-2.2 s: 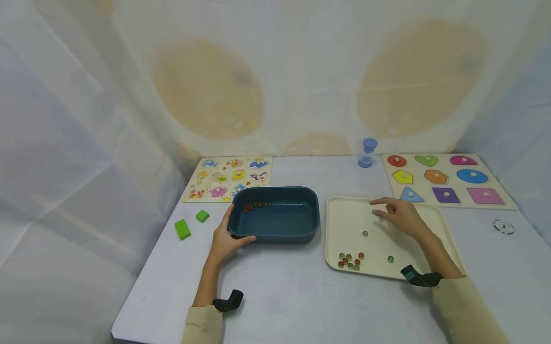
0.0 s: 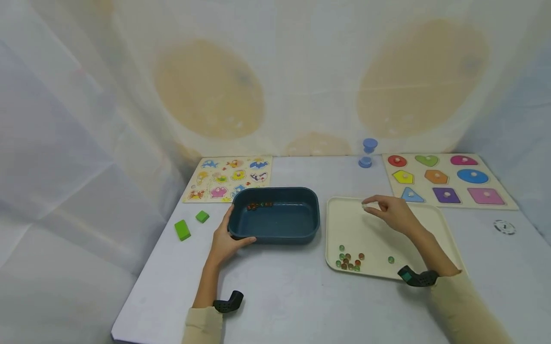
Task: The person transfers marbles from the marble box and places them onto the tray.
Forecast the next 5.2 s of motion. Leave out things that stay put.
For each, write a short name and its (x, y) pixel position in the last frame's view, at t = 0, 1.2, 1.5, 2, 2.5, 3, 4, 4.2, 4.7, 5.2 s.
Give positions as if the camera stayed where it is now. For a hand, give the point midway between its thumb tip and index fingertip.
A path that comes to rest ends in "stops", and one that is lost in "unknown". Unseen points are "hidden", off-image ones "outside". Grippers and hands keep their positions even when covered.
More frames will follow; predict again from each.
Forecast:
green glass marble: (362, 204) (427, 275) stops
reddish-orange glass marble: (270, 204) (270, 204) (270, 204) (270, 205) (309, 192) (371, 216) (360, 224) stops
red glass marble: hidden hidden hidden hidden hidden (266, 204) (266, 204) (266, 204) (264, 205) (282, 194)
right hand: (364, 206) (293, 192) (272, 197) (272, 206) (310, 195) (370, 215) (284, 190) (269, 194) (266, 206) (285, 196)

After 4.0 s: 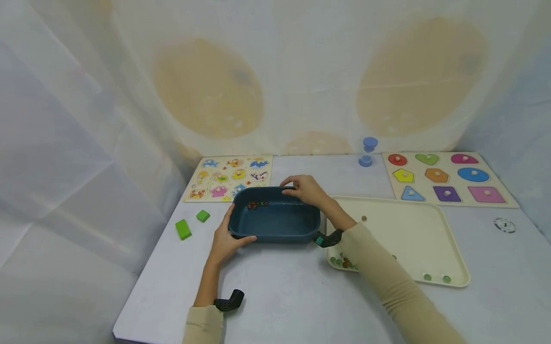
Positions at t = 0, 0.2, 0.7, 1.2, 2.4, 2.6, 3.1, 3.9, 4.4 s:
red glass marble: (267, 204) (267, 204) (265, 204) (282, 193) hidden hidden (364, 237) stops
green glass marble: hidden hidden hidden (261, 203) (261, 203) (261, 203) (261, 203) (270, 200) (353, 202)
right hand: (284, 189) (269, 193) (266, 205) (286, 195) (350, 201) (315, 192) (264, 197) (273, 201) (354, 204)

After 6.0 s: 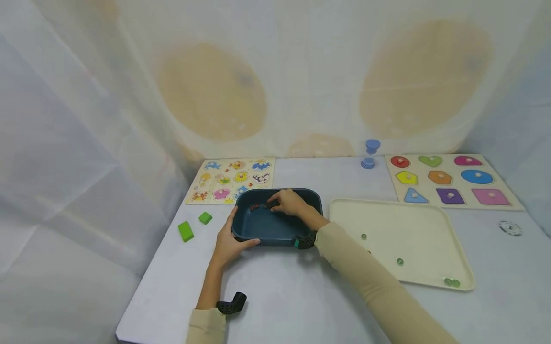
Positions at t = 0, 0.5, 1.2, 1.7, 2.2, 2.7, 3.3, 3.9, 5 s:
amber glass marble: (269, 205) (272, 204) (374, 215) (341, 252) stops
reddish-orange glass marble: hidden hidden (266, 204) (266, 204) (266, 204) (266, 204) (283, 198) (374, 218) (362, 242)
right hand: (270, 206) (274, 205) (372, 214) (358, 208) (275, 196) (268, 205) (286, 200) (374, 219) (263, 199)

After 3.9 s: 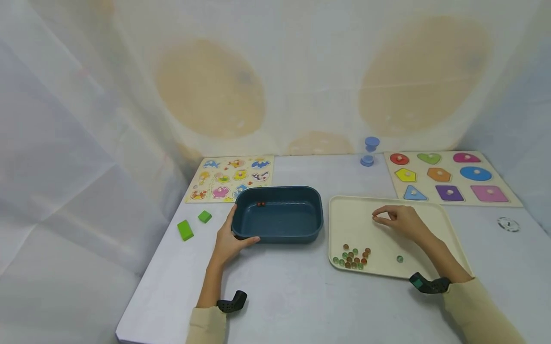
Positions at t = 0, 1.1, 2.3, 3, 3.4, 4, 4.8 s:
reddish-orange glass marble: (375, 217) (365, 243) stops
red glass marble: (263, 204) (263, 204) (304, 194) hidden hidden (359, 238) (359, 238)
right hand: (374, 217) (263, 198) (307, 196) (374, 218) (318, 194) (258, 197) (263, 204)

